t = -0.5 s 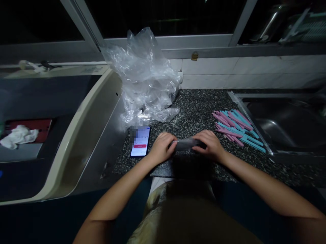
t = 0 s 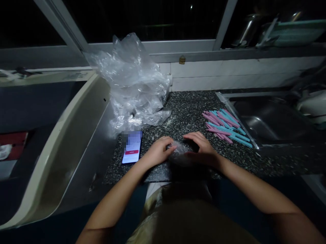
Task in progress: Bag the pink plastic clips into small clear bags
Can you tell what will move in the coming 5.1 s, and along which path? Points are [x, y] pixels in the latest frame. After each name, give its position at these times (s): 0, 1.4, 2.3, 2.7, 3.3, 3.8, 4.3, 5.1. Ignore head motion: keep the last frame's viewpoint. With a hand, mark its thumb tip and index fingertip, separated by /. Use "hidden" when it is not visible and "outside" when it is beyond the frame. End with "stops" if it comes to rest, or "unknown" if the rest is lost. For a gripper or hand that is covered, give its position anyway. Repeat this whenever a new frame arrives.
small clear plastic bag: [179, 152] [185, 147] [181, 143] [174, 141] [173, 142] [171, 145] [171, 138] [168, 139]
pink plastic clip: hidden hidden [217, 131] [190, 133] [178, 141] [176, 139] [174, 130] [171, 131]
left hand: [177, 147]/[174, 150] [177, 146]/[180, 129] [175, 143]/[183, 138] [170, 143]/[176, 139] [176, 143]/[175, 144] [168, 135]/[170, 141] [166, 124]/[168, 131] [164, 126]/[166, 132]
right hand: [183, 155]/[182, 139] [190, 141]/[191, 142] [217, 131]/[218, 131] [194, 134]/[191, 132] [181, 142]/[179, 139] [178, 140]/[176, 138] [175, 130]/[173, 129] [175, 132]/[172, 130]

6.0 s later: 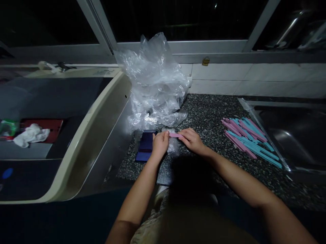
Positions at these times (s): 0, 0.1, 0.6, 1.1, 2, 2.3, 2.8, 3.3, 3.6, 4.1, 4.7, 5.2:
small clear plastic bag: [172, 142] [173, 142] [173, 142] [175, 143] [176, 144] [177, 145] [178, 145] [178, 146] [180, 141] [186, 144] stops
pink plastic clip: [176, 136] [177, 135] [180, 134] [190, 135] [197, 135] [198, 136] [199, 138] [199, 140] [208, 133] [200, 137] [201, 138] [199, 140]
left hand: [167, 132]/[170, 136] [168, 132]/[171, 136] [168, 131]/[170, 138] [168, 131]/[171, 137] [170, 129]/[171, 137] [172, 129]/[173, 138] [173, 131]/[174, 140] [173, 130]/[174, 139] [174, 137]/[177, 136] [183, 141]/[176, 123] [180, 136]/[180, 131] [185, 138]/[185, 138]
right hand: [180, 138]/[176, 135] [181, 137]/[178, 135] [189, 136]/[186, 133] [202, 137]/[198, 133] [213, 135]/[207, 133] [212, 136]/[207, 134] [201, 140]/[200, 135] [199, 141]/[198, 140] [208, 135]/[207, 133] [199, 138]/[198, 137] stops

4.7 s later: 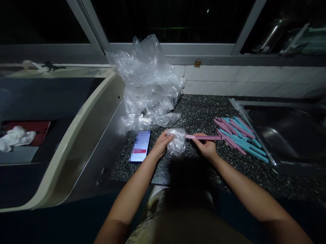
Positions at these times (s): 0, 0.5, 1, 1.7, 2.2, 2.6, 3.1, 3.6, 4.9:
small clear plastic bag: [176, 142] [178, 143] [177, 145] [178, 145] [179, 145] [179, 145] [181, 146] stops
pink plastic clip: [194, 137] [192, 139] [190, 139] [188, 138] [181, 137] [179, 140] [181, 141] [182, 138] [184, 138]
left hand: [174, 136]/[173, 131] [178, 137]/[179, 137] [178, 138]/[178, 137] [180, 138]/[179, 138] [180, 139]/[179, 137] [181, 141]/[179, 138] [182, 142]/[180, 141] [183, 143]/[182, 139] [178, 138]/[177, 141]

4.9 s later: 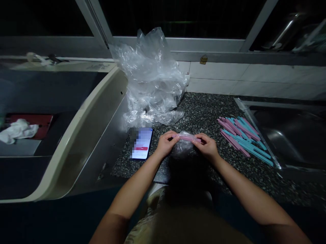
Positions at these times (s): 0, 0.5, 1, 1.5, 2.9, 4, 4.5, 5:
small clear plastic bag: [184, 144] [186, 139] [186, 141] [182, 140] [209, 105] stops
pink plastic clip: [187, 138] [188, 135] [187, 137] [184, 132] [214, 103] [215, 105] stops
small clear plastic bag: hidden hidden hidden hidden hidden [145, 123] [151, 121] [188, 142]
left hand: [181, 137]/[180, 140] [185, 141]/[183, 137] [183, 139]/[181, 134] [178, 134]/[176, 135] [206, 111]/[203, 106] [137, 125]/[140, 121] [146, 115]/[148, 117] [188, 134]/[187, 137]
right hand: [192, 140]/[192, 138] [195, 139]/[194, 137] [195, 140]/[193, 138] [186, 145]/[190, 149] unknown

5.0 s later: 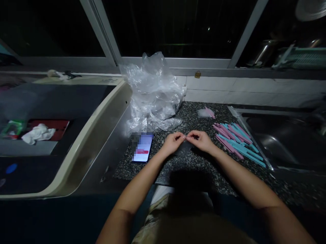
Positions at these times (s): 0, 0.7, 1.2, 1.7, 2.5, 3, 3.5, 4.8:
left hand: [185, 137]/[184, 141] [187, 144]/[186, 149] [185, 139]/[183, 143] [183, 140]/[182, 143] [184, 142]/[183, 143] [183, 141]/[181, 142] [181, 138]/[179, 140] [176, 135]/[175, 137]
right hand: [187, 138]/[187, 140] [192, 134]/[192, 136] [187, 142]/[188, 144] [187, 142]/[188, 144] [187, 143]/[188, 145] [188, 140]/[189, 142] [185, 144]/[186, 145] [185, 145]/[185, 144]

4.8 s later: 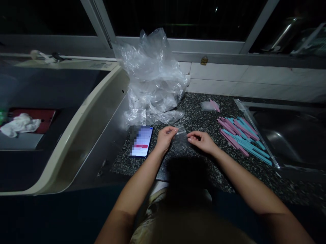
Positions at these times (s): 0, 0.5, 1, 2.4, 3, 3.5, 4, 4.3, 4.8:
small clear plastic bag: [181, 137] [186, 142] [188, 138] [184, 137] [184, 137] [184, 144] stops
pink plastic clip: hidden hidden hidden [227, 137] [216, 132] [191, 133] [187, 134] stops
left hand: [178, 129]/[177, 131] [185, 136]/[184, 137] [186, 134]/[185, 136] [182, 132]/[181, 135] [184, 133]/[184, 133] [186, 135]/[185, 137] [185, 137]/[186, 136] [182, 135]/[185, 137] [182, 128]/[180, 139]
right hand: [187, 140]/[187, 139] [189, 136]/[190, 138] [196, 130]/[196, 133] [227, 139]/[230, 138] [218, 135]/[218, 135] [196, 136]/[192, 134] [195, 140]/[188, 131] [195, 140]/[190, 131] [193, 141]/[188, 134]

